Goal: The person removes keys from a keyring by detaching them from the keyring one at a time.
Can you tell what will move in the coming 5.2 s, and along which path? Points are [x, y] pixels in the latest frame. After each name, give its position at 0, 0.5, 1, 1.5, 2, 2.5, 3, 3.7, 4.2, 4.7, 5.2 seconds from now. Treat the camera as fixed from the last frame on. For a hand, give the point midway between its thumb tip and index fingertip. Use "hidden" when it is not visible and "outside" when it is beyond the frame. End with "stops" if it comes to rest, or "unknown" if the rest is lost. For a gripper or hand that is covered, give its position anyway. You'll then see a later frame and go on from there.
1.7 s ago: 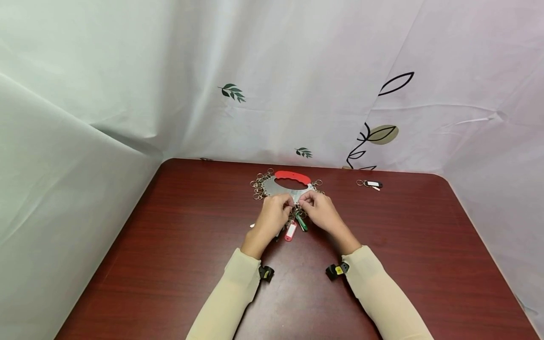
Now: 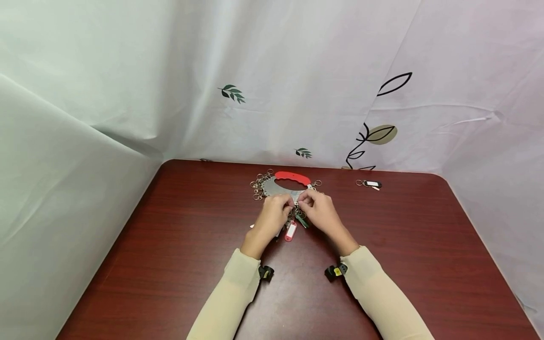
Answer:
key with green tag: [303, 219] [302, 221] [301, 221] [302, 221] [303, 219] [306, 214] [315, 204] [343, 187] [363, 190] [383, 192] [398, 192]
left hand: [289, 208] [289, 208] [288, 208] [288, 208] [289, 208] [292, 213] [298, 221] [293, 214] [272, 215] [250, 223] [242, 222]
right hand: [296, 203] [295, 204] [293, 206] [294, 206] [296, 203] [300, 199] [317, 185] [348, 175] [371, 174] [392, 177] [404, 179]

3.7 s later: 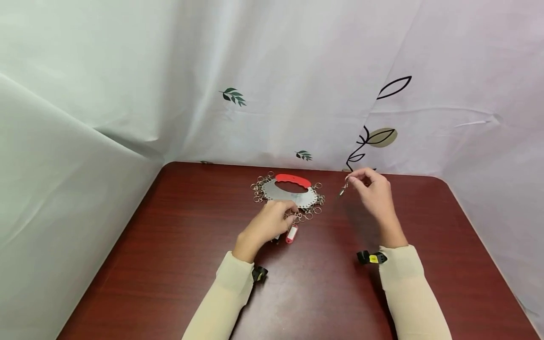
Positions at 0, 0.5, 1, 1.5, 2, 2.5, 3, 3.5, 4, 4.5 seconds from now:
key with green tag: [343, 189] [363, 192] [383, 194] [398, 195] [385, 198] [383, 196] [380, 195] stops
left hand: [293, 216] [273, 217] [250, 225] [242, 224] [243, 225] [254, 224] [266, 220] [275, 220] [280, 221] [282, 223]
right hand: [349, 177] [371, 177] [392, 179] [404, 182] [386, 186] [366, 191] [364, 194] [334, 193] [296, 213] [292, 224]

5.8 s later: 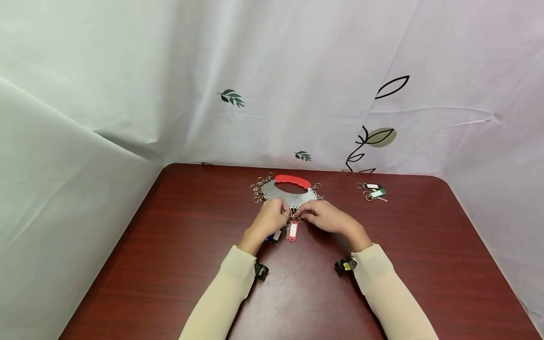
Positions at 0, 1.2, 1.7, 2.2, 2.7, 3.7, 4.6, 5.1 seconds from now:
key with red tag: [293, 230] [296, 225] [292, 221] [292, 219] [291, 218] [292, 216] [292, 219] [292, 221]
left hand: [283, 215] [286, 211] [283, 207] stops
right hand: [296, 218] [291, 214] [290, 210] [287, 208] stops

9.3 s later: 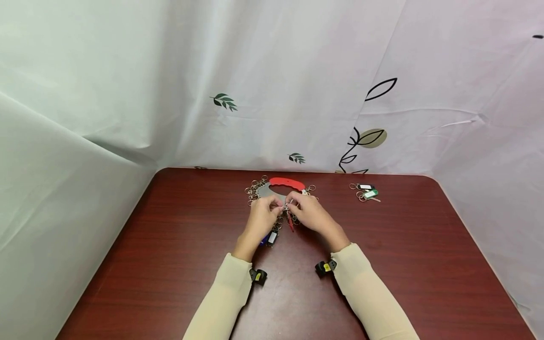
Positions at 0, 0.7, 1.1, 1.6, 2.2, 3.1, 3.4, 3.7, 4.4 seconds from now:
key with red tag: [291, 221] [294, 221] [295, 220] [295, 220] hidden hidden hidden hidden [297, 210]
right hand: [284, 205] [283, 206] [285, 204] [286, 203] [283, 206] [283, 205] [286, 205] [287, 204] [295, 195]

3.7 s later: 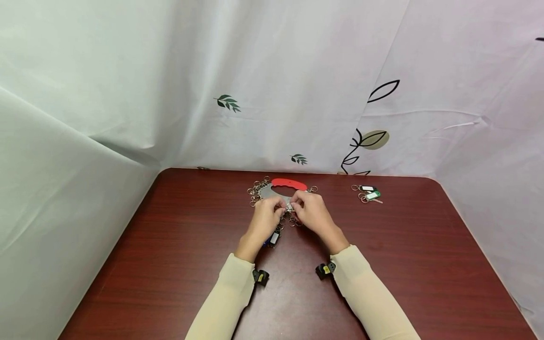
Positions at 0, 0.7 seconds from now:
right hand: [289, 205] [297, 196]

